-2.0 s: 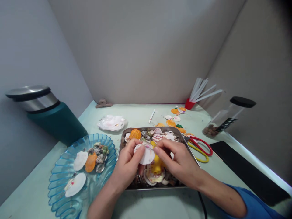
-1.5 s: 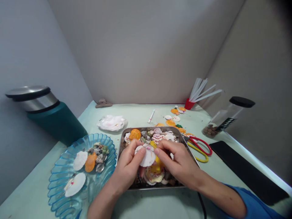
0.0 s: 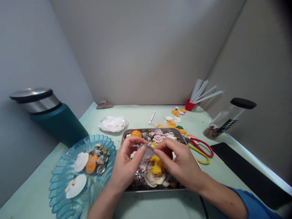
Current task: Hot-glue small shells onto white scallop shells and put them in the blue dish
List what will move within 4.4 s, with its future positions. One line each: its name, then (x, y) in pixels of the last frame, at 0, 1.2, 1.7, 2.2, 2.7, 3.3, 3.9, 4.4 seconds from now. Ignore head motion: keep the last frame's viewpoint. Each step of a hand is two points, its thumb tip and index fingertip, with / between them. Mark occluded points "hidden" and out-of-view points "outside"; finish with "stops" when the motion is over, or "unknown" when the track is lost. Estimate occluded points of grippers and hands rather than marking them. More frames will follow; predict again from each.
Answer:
white scallop shell with purple-speckled back: (146, 151) (148, 158) (142, 143) (135, 140) (140, 144) (144, 148) stops
yellow hot glue gun: (158, 165) (158, 165) (158, 165) (159, 159) (176, 151) (173, 151) stops
left hand: (145, 147)/(143, 143) (145, 145)/(140, 142) (144, 143)/(140, 148) (135, 140)/(132, 143) (141, 144)/(139, 147) (144, 147)/(143, 150) stops
right hand: (157, 150)/(159, 155) (154, 150)/(149, 152) (156, 149)/(154, 143) (166, 163)/(164, 158) (167, 161)/(164, 156) (166, 164)/(161, 159) (166, 162)/(161, 156) (165, 161)/(160, 156)

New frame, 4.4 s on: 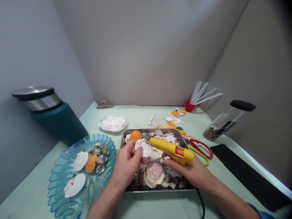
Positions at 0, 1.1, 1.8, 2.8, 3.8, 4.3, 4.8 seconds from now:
white scallop shell with purple-speckled back: (143, 148) (142, 147) (144, 148) (139, 145) (140, 156) (140, 158) (140, 159)
yellow hot glue gun: (173, 151) (175, 150) (172, 153) (163, 162) stops
left hand: (144, 147)/(142, 150) (142, 146)/(141, 150) (143, 147)/(143, 149) (139, 141)/(137, 147) (136, 140)/(139, 147) (136, 141)/(136, 152) (138, 141)/(137, 152)
right hand: (166, 161)/(160, 156) (166, 160)/(162, 156) (165, 163)/(162, 159) (169, 169)/(167, 158) (151, 151)/(155, 160) (150, 153)/(154, 162) (150, 154)/(156, 165)

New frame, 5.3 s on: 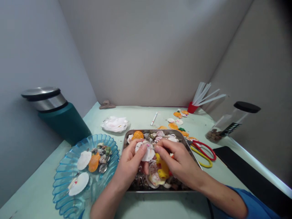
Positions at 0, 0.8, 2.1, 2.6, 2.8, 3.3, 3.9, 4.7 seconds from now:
white scallop shell with purple-speckled back: (146, 151) (151, 163) (148, 160) (147, 161) (147, 161) (146, 161) stops
left hand: (146, 145)/(148, 146) (156, 156)/(154, 161) (153, 152)/(151, 166) (156, 155)/(153, 163) (155, 156)/(153, 162) (154, 156)/(152, 161) (153, 153)/(151, 161) (152, 149)/(151, 159)
right hand: (157, 147)/(161, 158) (161, 176)/(148, 148) (158, 181)/(149, 146) (156, 181)/(149, 149) (155, 182)/(148, 149) (154, 180)/(148, 150) (152, 179)/(147, 148) (152, 174)/(146, 146)

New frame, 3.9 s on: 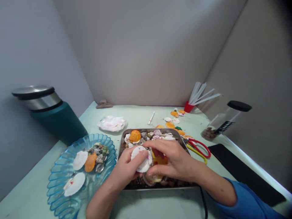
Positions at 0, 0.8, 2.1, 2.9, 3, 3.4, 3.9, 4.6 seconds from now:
white scallop shell with purple-speckled back: (141, 159) (141, 158) (137, 147) (141, 148) (141, 149) (142, 150) (141, 148) (141, 147)
yellow hot glue gun: (160, 161) (160, 161) (182, 138) (172, 153) stops
left hand: (150, 151)/(148, 160) (148, 148)/(147, 158) (140, 143)/(140, 148) (145, 144)/(144, 151) (145, 145)/(144, 152) (146, 146)/(145, 153) (143, 144)/(143, 150) (143, 144)/(144, 150)
right hand: (148, 177)/(144, 147) (148, 172)/(142, 144) (172, 152)/(169, 143) (166, 165)/(165, 164) (166, 165)/(163, 162) (165, 165)/(163, 161) (166, 164)/(165, 162) (166, 163)/(166, 163)

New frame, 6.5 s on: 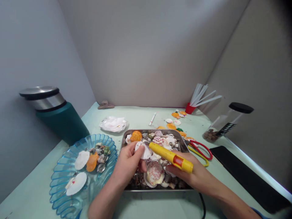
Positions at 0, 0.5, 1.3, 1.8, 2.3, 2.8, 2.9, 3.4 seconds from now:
white scallop shell with purple-speckled back: (143, 150) (137, 144) (143, 149) (146, 153) (142, 158) (143, 164) (143, 165) (143, 157)
yellow hot glue gun: (171, 158) (173, 154) (167, 163) stops
left hand: (147, 146)/(146, 153) (140, 141)/(140, 145) (146, 146)/(146, 149) (142, 142)/(145, 147) (140, 142)/(141, 152) (145, 145)/(148, 153) (143, 144)/(148, 152) (149, 150)/(150, 160)
right hand: (167, 167)/(166, 165) (169, 163)/(172, 164) (159, 146)/(158, 146) (156, 147)/(159, 155) (152, 156)/(153, 160) (149, 172)/(141, 141) (149, 173)/(141, 142) (150, 167)/(145, 136)

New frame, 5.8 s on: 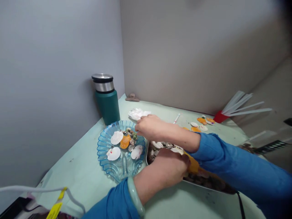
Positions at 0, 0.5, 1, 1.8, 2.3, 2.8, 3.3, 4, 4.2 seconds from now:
white scallop shell with purple-speckled back: (136, 152) (137, 154) (134, 144) stops
yellow hot glue gun: (193, 164) (193, 164) (193, 164) (196, 162) (210, 151) (211, 155) (203, 158) (201, 166) (201, 166)
small grey-white shell: hidden hidden hidden hidden hidden hidden (171, 143) (184, 145) (184, 144)
right hand: (141, 134)/(143, 137) (148, 147)/(149, 148) (139, 137)/(140, 139) (210, 176)/(201, 161) (219, 161)/(208, 146) (208, 161)/(204, 156) (211, 167)/(201, 154) (190, 146)/(187, 146) (190, 145)/(188, 147)

